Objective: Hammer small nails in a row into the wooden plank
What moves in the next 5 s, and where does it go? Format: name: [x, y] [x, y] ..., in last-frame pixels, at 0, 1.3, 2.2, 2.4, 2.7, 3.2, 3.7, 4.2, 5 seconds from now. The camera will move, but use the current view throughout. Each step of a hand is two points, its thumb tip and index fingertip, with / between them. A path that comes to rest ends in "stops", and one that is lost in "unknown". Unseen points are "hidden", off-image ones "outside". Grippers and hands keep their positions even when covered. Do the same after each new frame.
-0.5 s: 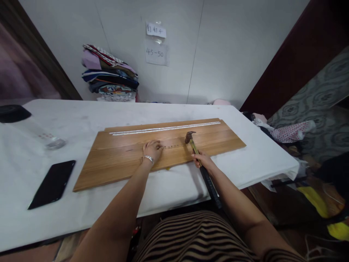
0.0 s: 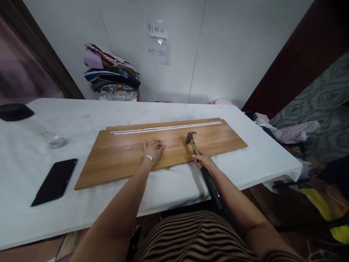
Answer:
claw hammer with black grip: [203, 167] [203, 167] [195, 171] [186, 171] [176, 169] stops
left hand: [162, 147]/[163, 148] [162, 146]/[163, 148] [186, 145]/[188, 153] [190, 144]/[189, 153] [184, 140]/[184, 149] [188, 139]/[188, 148] [184, 141]/[187, 148] [188, 140]/[188, 148] [187, 139]/[188, 148]
right hand: [192, 156]/[195, 154] [192, 156]/[194, 154] [185, 154]/[189, 155] [184, 154]/[185, 157] [198, 153]/[196, 155] [210, 140]/[210, 137] stops

